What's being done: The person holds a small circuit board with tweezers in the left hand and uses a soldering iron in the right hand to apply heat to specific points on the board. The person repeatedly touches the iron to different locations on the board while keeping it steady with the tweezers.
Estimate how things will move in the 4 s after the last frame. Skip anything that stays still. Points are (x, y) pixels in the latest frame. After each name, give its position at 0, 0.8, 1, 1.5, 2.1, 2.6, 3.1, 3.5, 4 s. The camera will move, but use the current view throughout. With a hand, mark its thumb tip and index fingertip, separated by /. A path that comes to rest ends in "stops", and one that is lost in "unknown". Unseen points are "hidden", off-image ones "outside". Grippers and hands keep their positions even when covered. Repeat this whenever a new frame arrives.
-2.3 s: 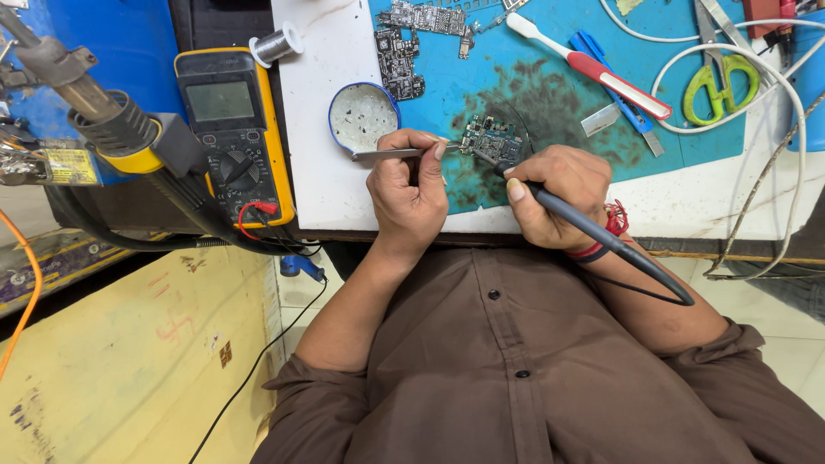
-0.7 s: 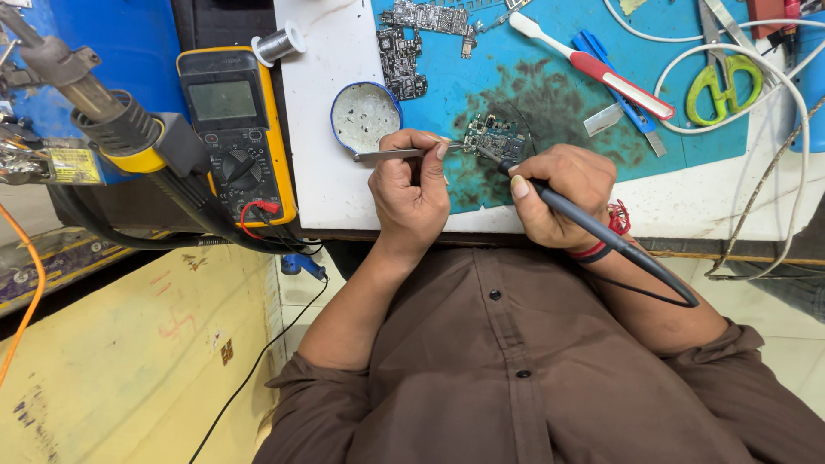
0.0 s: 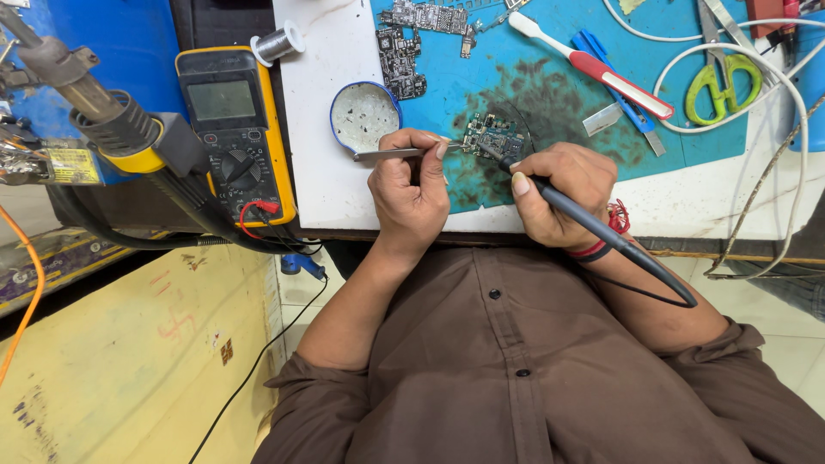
metal tweezers: (405, 152) (404, 152) (406, 154) (400, 184) (399, 211) (407, 193) (414, 177) (416, 178) (410, 165)
dark grey soldering iron: (570, 208) (574, 204) (561, 202) (518, 204) (577, 216) (583, 201) (572, 222) (573, 210) (575, 217)
small dark green circuit board: (495, 140) (495, 140) (495, 140) (475, 158) (488, 144) stops
left hand: (442, 146)/(429, 142) (442, 145)/(429, 141) (441, 146)/(428, 144) (432, 174)/(420, 161) (428, 198)/(417, 187) (440, 185)/(434, 170) (452, 170)/(442, 162) (452, 171)/(440, 161) (446, 160)/(436, 152)
right hand: (517, 172)/(524, 171) (521, 162)/(526, 160) (517, 160)/(521, 148) (497, 178)/(488, 147) (531, 184)/(542, 155) (539, 164)/(560, 143) (519, 191)/(536, 182) (532, 180)/(540, 176) (530, 188)/(541, 184)

